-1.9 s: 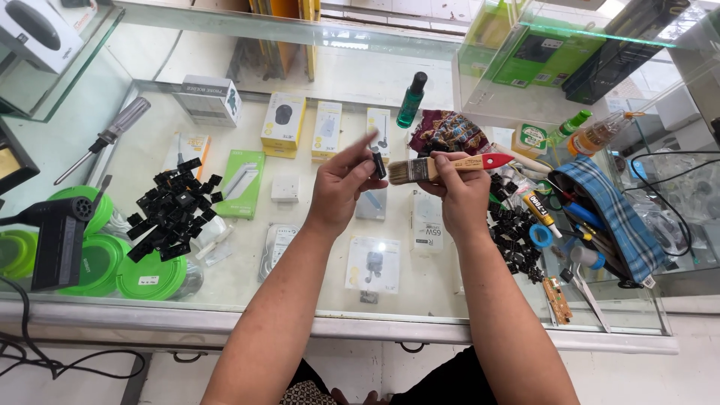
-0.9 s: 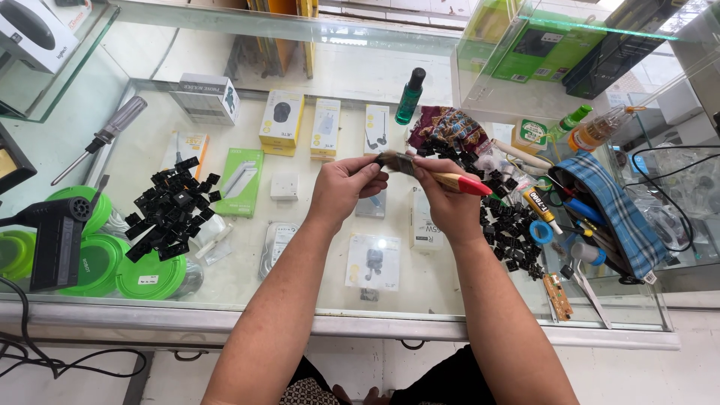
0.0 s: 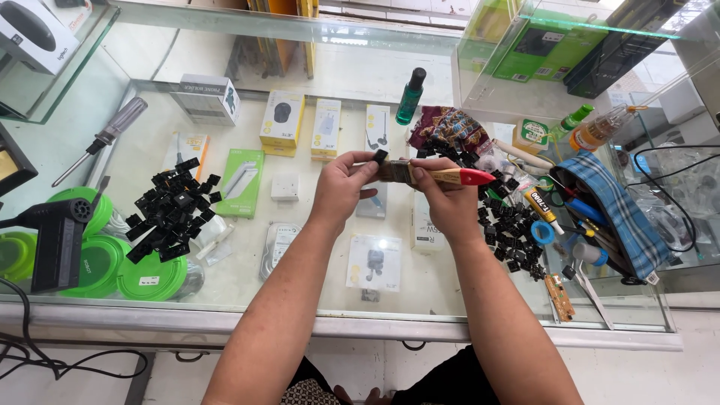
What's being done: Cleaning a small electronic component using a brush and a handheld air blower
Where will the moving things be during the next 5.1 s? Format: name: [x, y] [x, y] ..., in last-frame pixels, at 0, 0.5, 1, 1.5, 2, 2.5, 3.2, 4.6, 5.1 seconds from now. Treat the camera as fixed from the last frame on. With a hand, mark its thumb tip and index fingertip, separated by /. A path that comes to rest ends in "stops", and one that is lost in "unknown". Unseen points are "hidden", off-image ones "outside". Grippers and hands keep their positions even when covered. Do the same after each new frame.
wooden paintbrush with red tip: [436, 174] [434, 174] [442, 167] [442, 170] [462, 170] [576, 158] [492, 154] [449, 167] [449, 168]
small black keycap: [380, 156] [373, 154] [346, 152] [134, 277] hidden hidden hidden hidden hidden
small black keycap: hidden hidden hidden hidden hidden hidden [367, 157] [391, 185] [389, 189]
left hand: [377, 163]/[378, 155] [373, 162]/[374, 157] [345, 162]/[343, 151] [151, 271]/[140, 270] [164, 218]/[152, 205] [445, 193]/[443, 183] [368, 161]/[365, 150] [393, 191]/[394, 183] [390, 183]/[390, 173]
right hand: [418, 170]/[414, 163] [417, 169]/[413, 161] [425, 163]/[425, 151] [424, 162]/[424, 152] [448, 163]/[449, 152] [589, 155]/[580, 143] [489, 142]/[483, 137] [442, 160]/[433, 156] [446, 160]/[436, 156]

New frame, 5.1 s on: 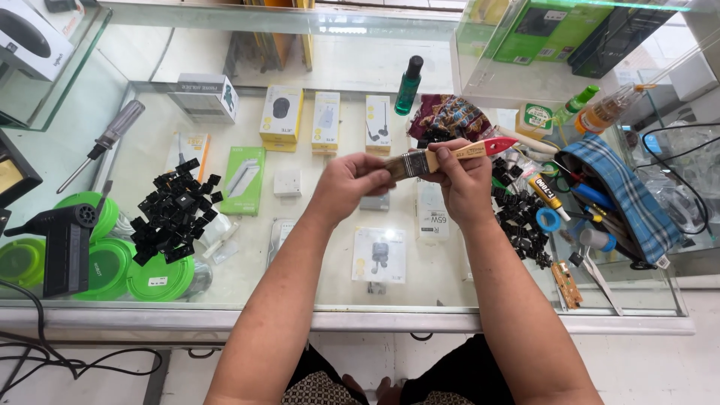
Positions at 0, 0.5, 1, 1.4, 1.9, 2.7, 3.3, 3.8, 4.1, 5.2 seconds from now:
small black keycap: [388, 180] [387, 173] [383, 175] [391, 181] [386, 174] [383, 162] [385, 163] [385, 164] [376, 168] [388, 169]
left hand: [389, 175]/[389, 165] [387, 167]/[386, 160] [385, 168]/[386, 158] [393, 184]/[393, 173] [391, 179]/[388, 165] [386, 165]/[389, 149] [383, 164]/[386, 153] [386, 166]/[383, 157] [378, 166]/[376, 159] [386, 169]/[385, 163]
right hand: [444, 148]/[435, 145] [446, 148]/[438, 145] [446, 148]/[437, 145] [441, 145]/[432, 143] [446, 145]/[437, 143] [450, 141]/[439, 140] [448, 143]/[440, 140] [451, 144]/[441, 141] [427, 152]/[423, 148] [451, 145]/[443, 144]

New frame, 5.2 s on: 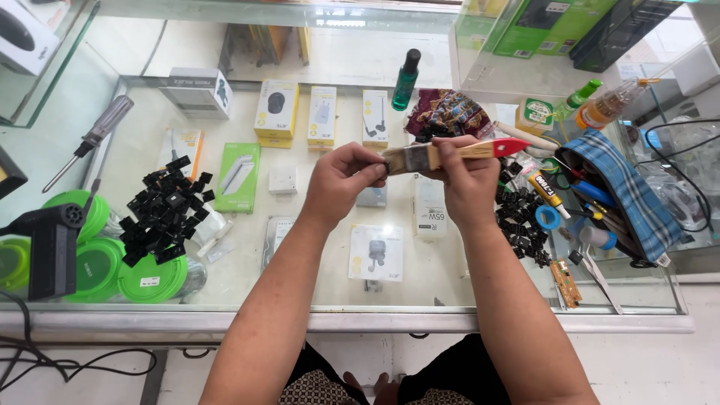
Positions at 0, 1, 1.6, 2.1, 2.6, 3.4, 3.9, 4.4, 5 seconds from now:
wooden paintbrush with red tip: [452, 154] [464, 223] [502, 229] [432, 231] [331, 225] [348, 175] stops
black handheld air blower: [52, 241] [52, 241] [52, 241] [50, 228] [117, 281] [326, 166] [294, 179] [328, 187] [378, 180]
small black keycap: [384, 168] [307, 186] hidden hidden hidden hidden hidden hidden hidden
small black keycap: hidden hidden hidden hidden hidden hidden [494, 153] [436, 140] [427, 145]
left hand: [382, 168]/[381, 161] [311, 191]/[306, 177] [100, 194]/[105, 197] [89, 246]/[40, 257] [84, 308]/[138, 270] [328, 177]/[346, 156] [292, 192]/[321, 163] [311, 200]/[345, 180] [365, 180]/[392, 185]
right hand: [448, 142]/[440, 141] [438, 145]/[439, 147] [434, 144]/[433, 144] [424, 147]/[419, 145] [323, 182]/[328, 160] [467, 189]/[473, 177] [493, 156]/[497, 143] [443, 150]/[442, 131] [435, 152]/[434, 135]

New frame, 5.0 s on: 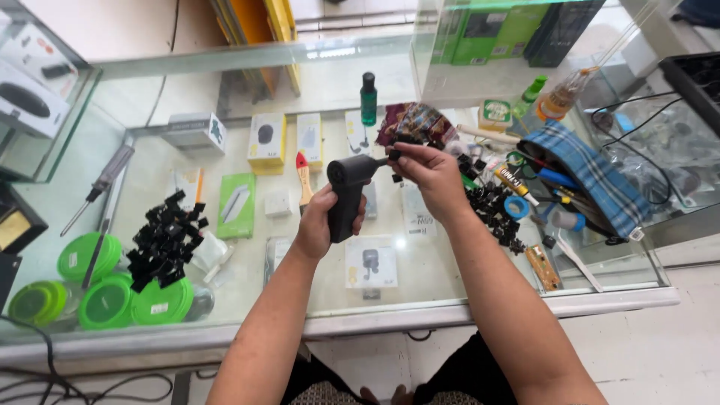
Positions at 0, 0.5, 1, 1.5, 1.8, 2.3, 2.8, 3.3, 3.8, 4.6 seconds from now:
small black keycap: [393, 154] [393, 158] [391, 165] [392, 168] [394, 166] [384, 169] [392, 161] [391, 164] [388, 165] [388, 172]
left hand: [332, 192]/[359, 194] [362, 222]/[365, 209] [359, 209]/[353, 204] [366, 215]/[358, 209] [360, 210]/[352, 207] [360, 212]/[353, 209] [347, 220]/[369, 178] [342, 229]/[363, 172] [339, 217]/[351, 162] [338, 215]/[351, 163]
right hand: [400, 160]/[398, 144] [393, 165]/[394, 145] [394, 170]/[390, 154] [389, 172]/[396, 156] [387, 175]/[395, 157] [385, 175]/[381, 159] [399, 161]/[383, 149] [391, 170]/[391, 158] [389, 168]/[387, 155] [385, 176]/[389, 165]

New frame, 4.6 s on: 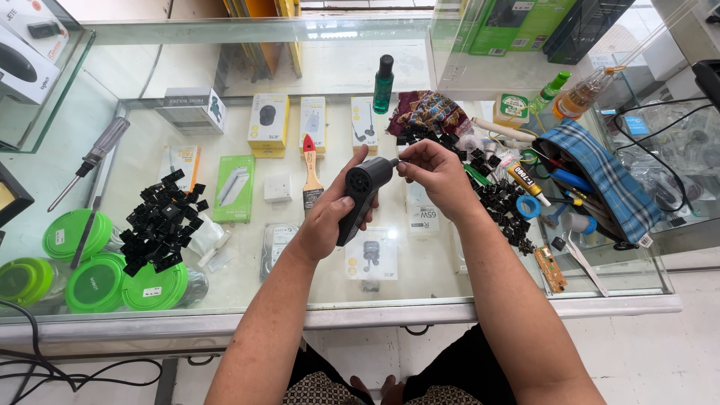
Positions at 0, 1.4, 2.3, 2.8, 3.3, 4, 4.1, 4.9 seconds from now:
wooden paintbrush with red tip: [312, 177] [312, 177] [330, 171] [346, 163] [355, 182] [356, 182] [354, 170] [363, 176]
black handheld air blower: [363, 191] [63, 242] [59, 256] stops
small black keycap: [401, 162] [401, 148] [411, 151] [400, 157] [401, 156] [409, 160] [411, 160] [421, 157]
left hand: [351, 205]/[366, 150] [81, 253]/[29, 241] [339, 164]/[324, 170] [348, 165]/[357, 149] [355, 179]/[365, 171] [360, 179]/[371, 173] [355, 171]/[367, 159] [366, 179]/[375, 163]
right hand: [398, 166]/[402, 154] [415, 156]/[403, 142] [418, 158]/[415, 139] [407, 156]/[397, 145] [408, 156]/[404, 144] [411, 158]/[417, 153] [411, 158]/[417, 153] [420, 149]/[418, 148]

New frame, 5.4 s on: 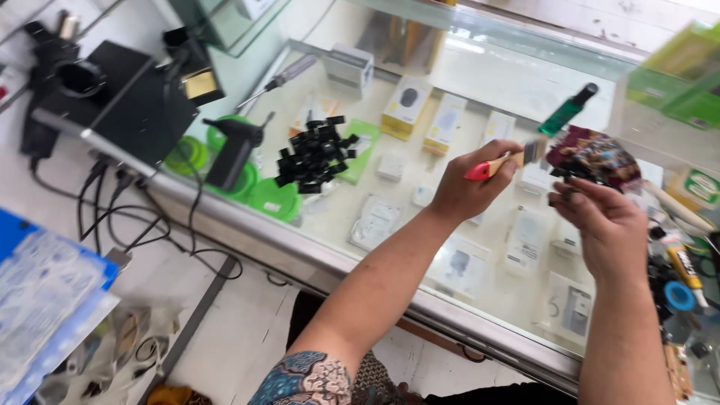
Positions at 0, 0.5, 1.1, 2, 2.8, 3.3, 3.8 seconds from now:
wooden paintbrush with red tip: [506, 161] [493, 149] [488, 155] [501, 159] [495, 171] [515, 194] [517, 190]
small black keycap: [559, 191] [337, 181] hidden hidden hidden hidden hidden
small black keycap: hidden hidden hidden [631, 285] [530, 168] [541, 168] [555, 168]
left hand: [511, 163]/[519, 154] [498, 162]/[508, 150] [502, 155]/[505, 149] [506, 160]/[508, 158] [504, 177]/[514, 170] [520, 195]/[527, 196] [524, 187]/[530, 188]
right hand: [574, 198]/[572, 183] [333, 190]/[332, 177] [455, 250]/[450, 234] [628, 289]/[637, 282] [530, 173]/[538, 158] [540, 175]/[550, 161] [559, 174]/[557, 156]

